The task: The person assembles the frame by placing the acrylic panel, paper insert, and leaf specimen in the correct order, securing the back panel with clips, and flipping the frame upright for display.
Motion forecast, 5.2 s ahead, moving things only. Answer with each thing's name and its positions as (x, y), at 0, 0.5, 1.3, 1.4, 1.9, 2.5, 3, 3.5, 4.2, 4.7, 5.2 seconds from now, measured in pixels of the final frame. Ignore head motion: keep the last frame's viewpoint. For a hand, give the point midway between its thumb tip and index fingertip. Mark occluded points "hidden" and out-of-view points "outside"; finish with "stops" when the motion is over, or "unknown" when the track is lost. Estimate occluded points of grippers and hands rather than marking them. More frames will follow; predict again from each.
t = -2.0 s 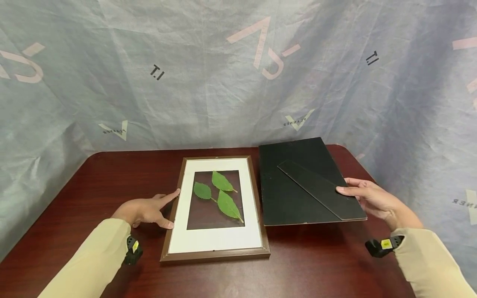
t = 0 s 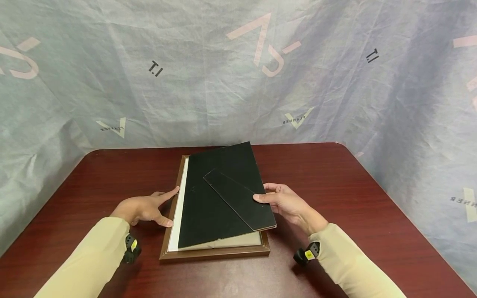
black back panel with stand: (223, 195) (217, 197) (215, 197) (215, 198) (216, 199) (216, 200) (216, 201) (223, 200) (234, 198) stops
brown wooden picture frame: (215, 204) (215, 204) (215, 204) (215, 204) (215, 204) (215, 204) (215, 203) (223, 203) (234, 201) stops
right hand: (258, 196) (251, 195) (247, 201) (248, 205) (249, 201) (247, 205) (249, 199) (257, 198) (268, 197) stops

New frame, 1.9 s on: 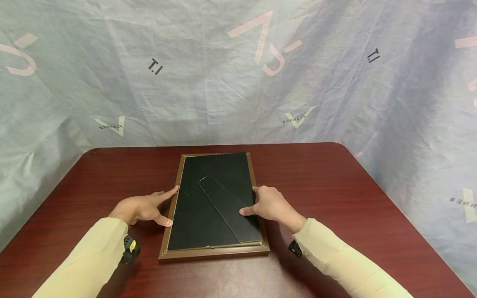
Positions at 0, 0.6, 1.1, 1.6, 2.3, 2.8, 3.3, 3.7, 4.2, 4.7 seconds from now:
black back panel with stand: (215, 199) (216, 200) (216, 200) (223, 200) (234, 198) stops
brown wooden picture frame: (215, 203) (215, 203) (215, 203) (223, 202) (234, 200) stops
right hand: (249, 200) (247, 205) (249, 198) (257, 198) (268, 197) stops

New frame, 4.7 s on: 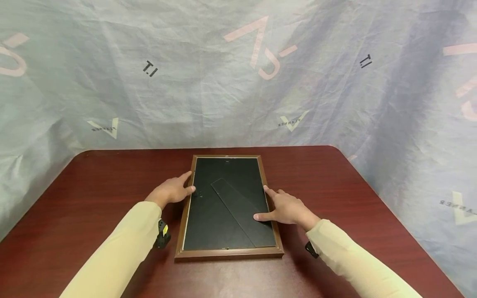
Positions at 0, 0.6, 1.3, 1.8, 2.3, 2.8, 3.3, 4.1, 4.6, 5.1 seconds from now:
left hand: (196, 182) (195, 177) (196, 179) (198, 178) (199, 178) (199, 176) (192, 193) (190, 202) stops

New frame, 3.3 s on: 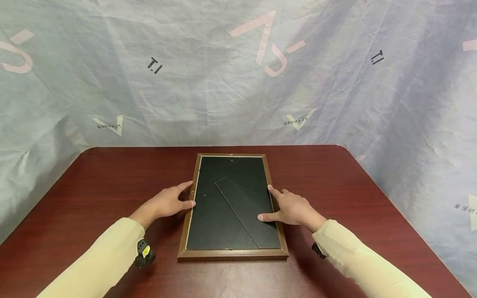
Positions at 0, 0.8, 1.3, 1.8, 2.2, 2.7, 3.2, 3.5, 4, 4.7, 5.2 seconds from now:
left hand: (195, 192) (194, 201) (195, 201) (194, 200) (195, 199) (196, 196) (195, 200) (194, 200) (200, 198) (236, 234) (237, 234)

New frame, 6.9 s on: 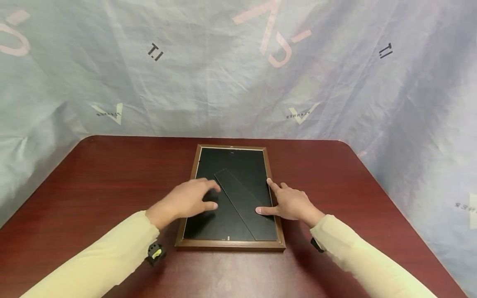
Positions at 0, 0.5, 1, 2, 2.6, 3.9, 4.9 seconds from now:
left hand: (221, 199) (196, 192) (196, 193) (198, 194) (197, 195) stops

